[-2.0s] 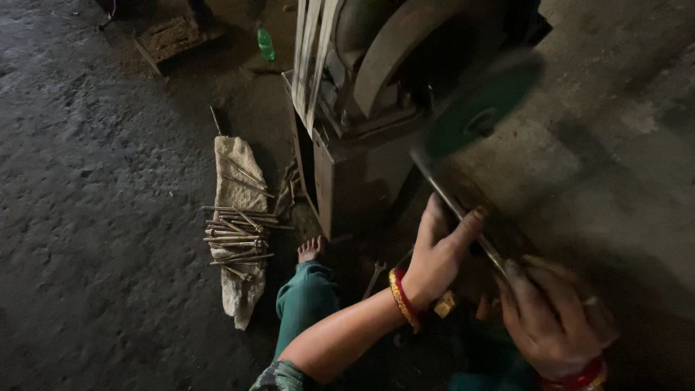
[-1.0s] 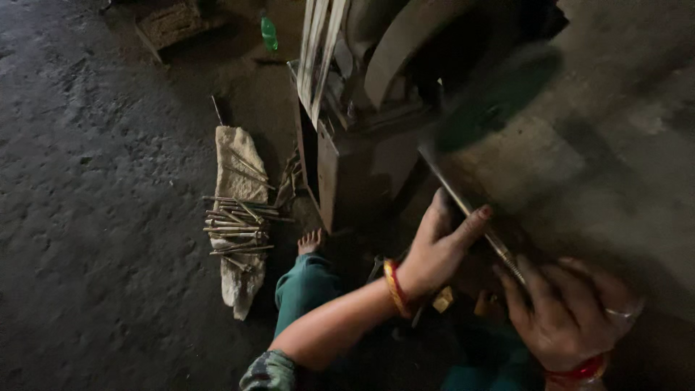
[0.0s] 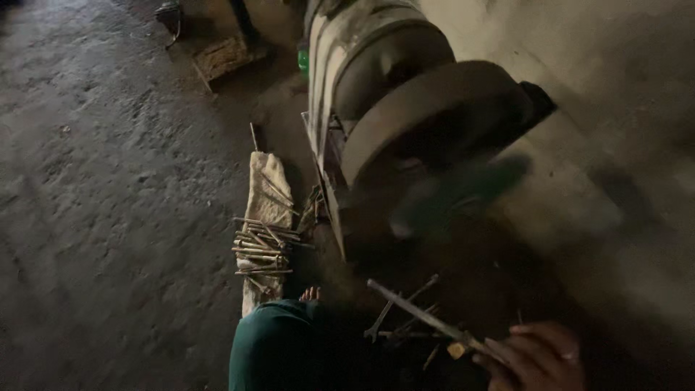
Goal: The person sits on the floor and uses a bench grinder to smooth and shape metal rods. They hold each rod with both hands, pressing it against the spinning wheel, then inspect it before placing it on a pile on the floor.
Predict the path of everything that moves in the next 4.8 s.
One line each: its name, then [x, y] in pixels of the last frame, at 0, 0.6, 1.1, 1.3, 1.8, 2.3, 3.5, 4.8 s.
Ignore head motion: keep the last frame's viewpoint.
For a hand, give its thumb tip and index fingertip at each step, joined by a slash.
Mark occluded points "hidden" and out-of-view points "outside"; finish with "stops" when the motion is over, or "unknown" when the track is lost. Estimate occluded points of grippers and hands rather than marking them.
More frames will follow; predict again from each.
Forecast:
threaded metal rod: [437, 323] [440, 308] [455, 302] [445, 291] [439, 271] [437, 264] [438, 277] [448, 282]
left hand: [275, 357]/[279, 356] [200, 387]/[201, 382] [415, 265]/[435, 248] [416, 261]/[438, 248] [425, 251]/[444, 241] [426, 246]/[441, 227] [430, 258]/[451, 238] [445, 262]/[460, 242]
right hand: [479, 359]/[485, 347] [474, 349]/[490, 344] [469, 341]/[492, 341] [453, 329]/[478, 331] [454, 330]/[477, 330] [455, 320]/[479, 318] [454, 339]/[481, 339] [453, 335]/[485, 355]

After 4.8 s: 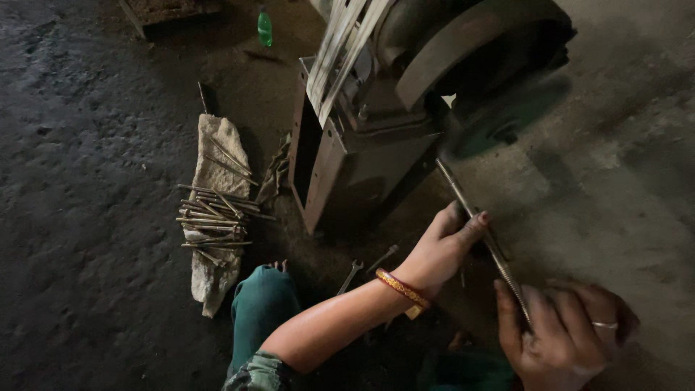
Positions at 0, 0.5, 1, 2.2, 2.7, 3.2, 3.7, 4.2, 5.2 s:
threaded metal rod: [485, 236] [485, 236] [473, 216] [494, 240] [484, 227] [485, 229] [494, 235] [497, 240] [494, 233]
left hand: [483, 217]/[485, 202] [487, 221]/[491, 204] [474, 197]/[478, 184] [489, 220]/[492, 212] [483, 203]/[492, 192] [487, 211]/[491, 197] [496, 216]/[498, 208] [495, 222]/[496, 213] [503, 219]/[502, 208]
right hand: [501, 281]/[529, 296] [514, 289]/[530, 301] [499, 278]/[519, 268] [507, 312]/[518, 312] [507, 289]/[528, 293] [506, 294]/[529, 296] [511, 299]/[536, 306] [523, 294]/[542, 304] [517, 292]/[543, 289]

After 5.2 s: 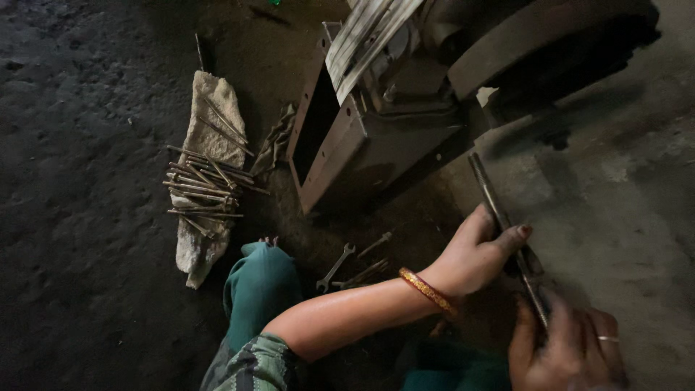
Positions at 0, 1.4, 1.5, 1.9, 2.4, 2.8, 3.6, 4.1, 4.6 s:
threaded metal rod: [513, 241] [513, 239] [513, 239] [512, 243] [513, 241] [511, 237] [501, 244] [489, 239] [476, 237]
left hand: [529, 229]/[526, 217] [531, 233]/[515, 212] [531, 234]/[514, 212] [526, 232]/[526, 214] [525, 232]/[511, 208] [527, 235]/[508, 205] [513, 238]/[495, 213] [500, 239]/[484, 224] [479, 232]/[466, 208]
right hand: [526, 303]/[552, 303] [550, 304]/[550, 338] [553, 299]/[544, 329] [532, 312]/[548, 305] [525, 301]/[540, 304] [527, 299]/[526, 317] [522, 302]/[501, 304] [494, 292]/[484, 294] [469, 279]/[458, 278]

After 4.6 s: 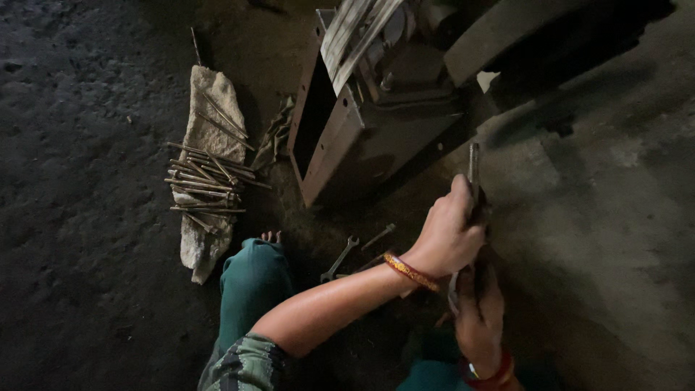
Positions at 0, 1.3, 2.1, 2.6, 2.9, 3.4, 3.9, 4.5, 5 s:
threaded metal rod: [476, 226] [468, 223] [469, 225] [471, 227] [471, 227] [468, 225] [424, 209] [413, 194] [415, 200]
left hand: [478, 221]/[466, 196] [483, 207]/[463, 190] [483, 206]/[463, 190] [488, 207]/[464, 193] [486, 209]/[463, 194] [483, 211]/[460, 196] [468, 190]/[455, 193] [466, 172]/[450, 190] [473, 182]/[459, 187]
right hand: [469, 269]/[459, 267] [466, 264]/[446, 281] [471, 268]/[463, 260] [476, 270]/[459, 266] [480, 268]/[459, 277] [473, 274]/[455, 280] [385, 257]/[379, 242] [371, 245]/[361, 240] [372, 244]/[367, 234]

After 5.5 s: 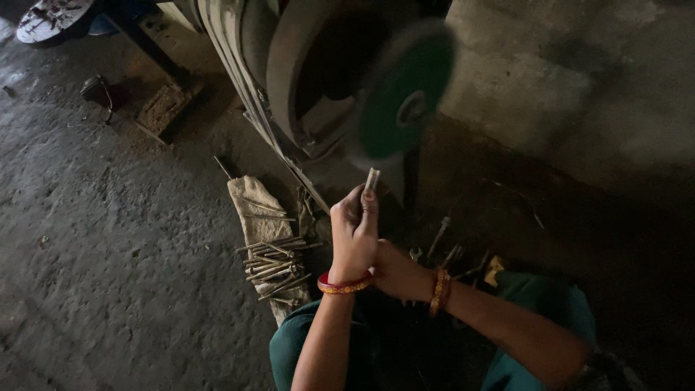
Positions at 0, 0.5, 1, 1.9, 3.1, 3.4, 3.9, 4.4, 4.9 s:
threaded metal rod: [362, 218] [363, 219] [362, 219] [361, 218] [366, 221] [368, 218] [361, 216] [360, 221] [384, 257]
left hand: [370, 187]/[379, 198] [371, 188]/[378, 207] [366, 189]/[369, 214] [365, 188]/[370, 213] [370, 189]/[375, 217] [372, 189]/[377, 214] [359, 187]/[364, 216] [360, 192]/[367, 218] [356, 280]/[395, 256]
right hand: [355, 272]/[353, 268] [362, 274]/[354, 268] [363, 270]/[357, 270] [367, 266]/[365, 268] [376, 266]/[365, 265] [375, 265]/[368, 263] [367, 266]/[362, 262] [374, 264]/[369, 263] [418, 258]/[397, 236]

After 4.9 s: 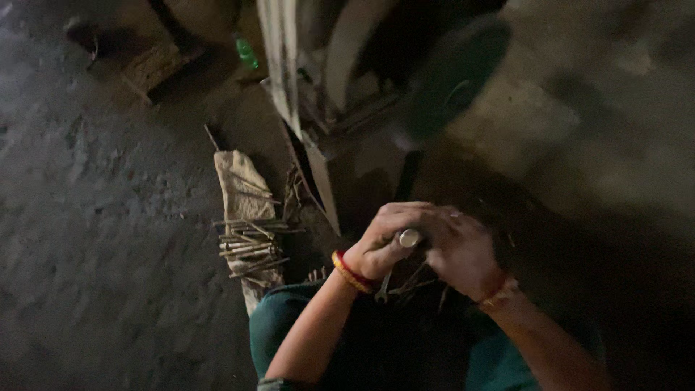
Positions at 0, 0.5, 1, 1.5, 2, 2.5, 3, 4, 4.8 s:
threaded metal rod: [413, 236] [419, 205] [453, 183] [461, 172] [474, 184] [477, 195] [462, 169] [463, 158] [394, 196]
left hand: [407, 243]/[436, 231] [401, 199]/[415, 180] [448, 173]/[468, 175] [458, 168]/[475, 153] [465, 180]/[485, 167] [474, 203]/[497, 181] [462, 171]/[479, 165] [467, 157]/[482, 152] [384, 189]/[386, 172]
right hand: [433, 245]/[418, 222] [465, 244]/[473, 235] [473, 235]/[494, 215] [488, 216]/[510, 212] [501, 230]/[524, 230] [510, 253]/[531, 253] [495, 220]/[515, 213] [481, 211]/[502, 214] outside

